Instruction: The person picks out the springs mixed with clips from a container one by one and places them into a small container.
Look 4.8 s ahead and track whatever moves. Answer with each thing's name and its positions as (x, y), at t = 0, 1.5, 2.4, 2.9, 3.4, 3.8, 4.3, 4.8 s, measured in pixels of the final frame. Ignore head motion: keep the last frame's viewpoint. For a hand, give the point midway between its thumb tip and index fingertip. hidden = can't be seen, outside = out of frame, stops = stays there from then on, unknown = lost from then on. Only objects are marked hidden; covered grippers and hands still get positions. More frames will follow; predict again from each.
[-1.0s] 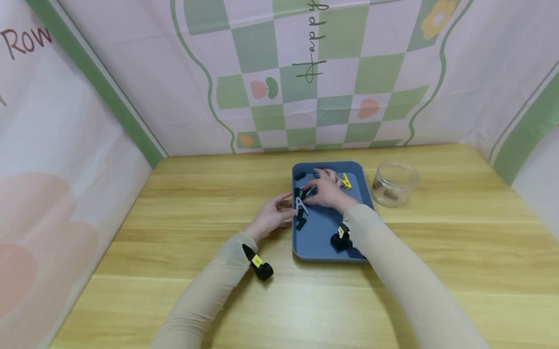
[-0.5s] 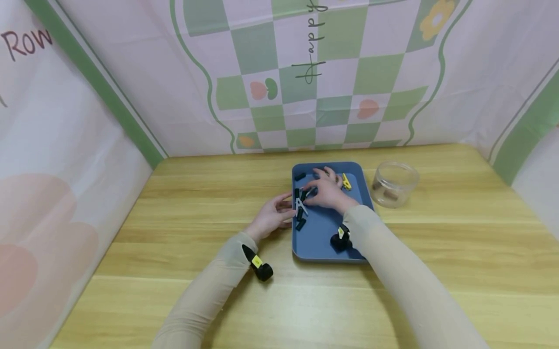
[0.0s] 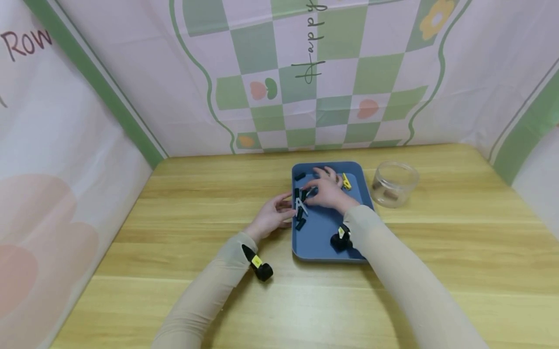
black coil spring: (303, 195) (302, 189) (300, 182) (301, 177) (304, 177) (306, 177) (320, 174) (339, 167)
right hand: (316, 196) (315, 189) (313, 182) (313, 177) (317, 177) (320, 177) (333, 175) (353, 168)

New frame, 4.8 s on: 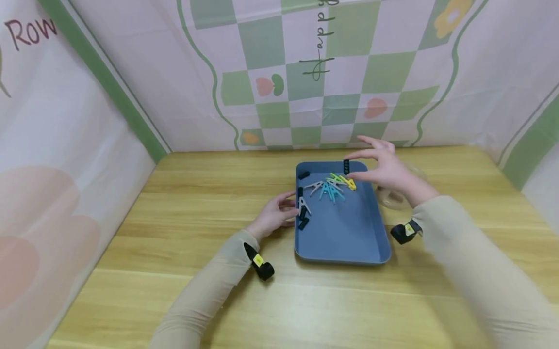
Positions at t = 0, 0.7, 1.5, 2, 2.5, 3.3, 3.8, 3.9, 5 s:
black coil spring: (346, 167) (388, 164) (406, 172) (405, 174) (390, 196) hidden hidden hidden hidden
right hand: (360, 168) (401, 165) (420, 172) (419, 173) (416, 174) (415, 172) (413, 165) (412, 163) (359, 162)

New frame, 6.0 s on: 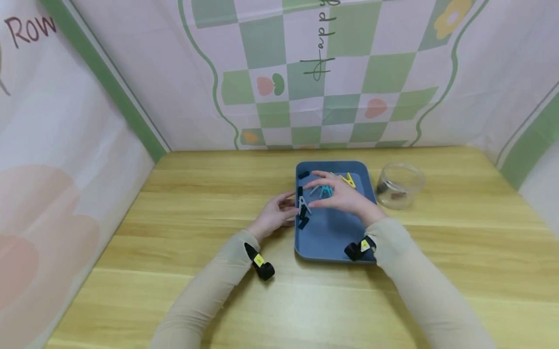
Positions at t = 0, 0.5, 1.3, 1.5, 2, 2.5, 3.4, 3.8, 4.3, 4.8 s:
black coil spring: (303, 222) (303, 222) (303, 222) (303, 222) (304, 226) (305, 226) (303, 220) (303, 213) (305, 208) (309, 197)
right hand: (320, 196) (320, 213) (321, 220) (321, 220) (321, 223) (321, 225) (321, 221) (321, 215) (324, 207) (325, 199)

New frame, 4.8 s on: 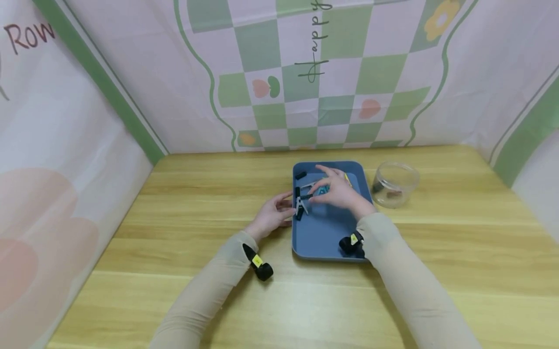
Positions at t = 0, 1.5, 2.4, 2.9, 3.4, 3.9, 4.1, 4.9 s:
black coil spring: (306, 197) (320, 176) (349, 169) (371, 162) (383, 167) (391, 171) (393, 171) (396, 184)
right hand: (322, 198) (337, 179) (364, 171) (387, 165) (400, 169) (408, 173) (410, 172) (407, 176)

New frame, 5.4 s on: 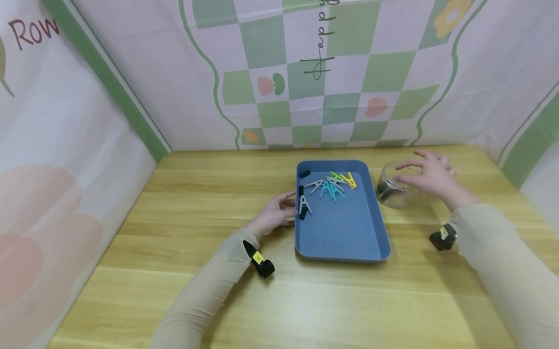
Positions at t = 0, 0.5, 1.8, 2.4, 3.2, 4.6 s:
right hand: (409, 173) (402, 168) (357, 170) (333, 182) (317, 201) (320, 216)

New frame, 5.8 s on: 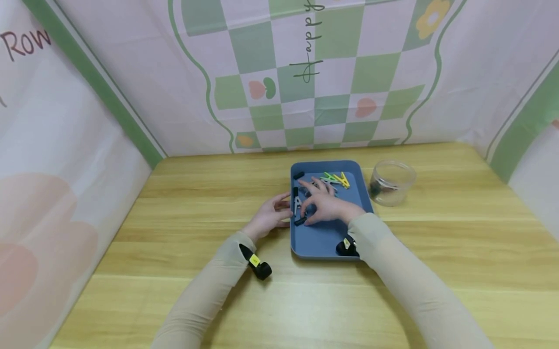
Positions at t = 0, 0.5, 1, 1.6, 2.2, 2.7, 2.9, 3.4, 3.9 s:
black coil spring: (300, 221) (300, 221) (300, 221) (300, 219) (300, 217) (301, 214) (301, 213) (304, 209) (307, 205)

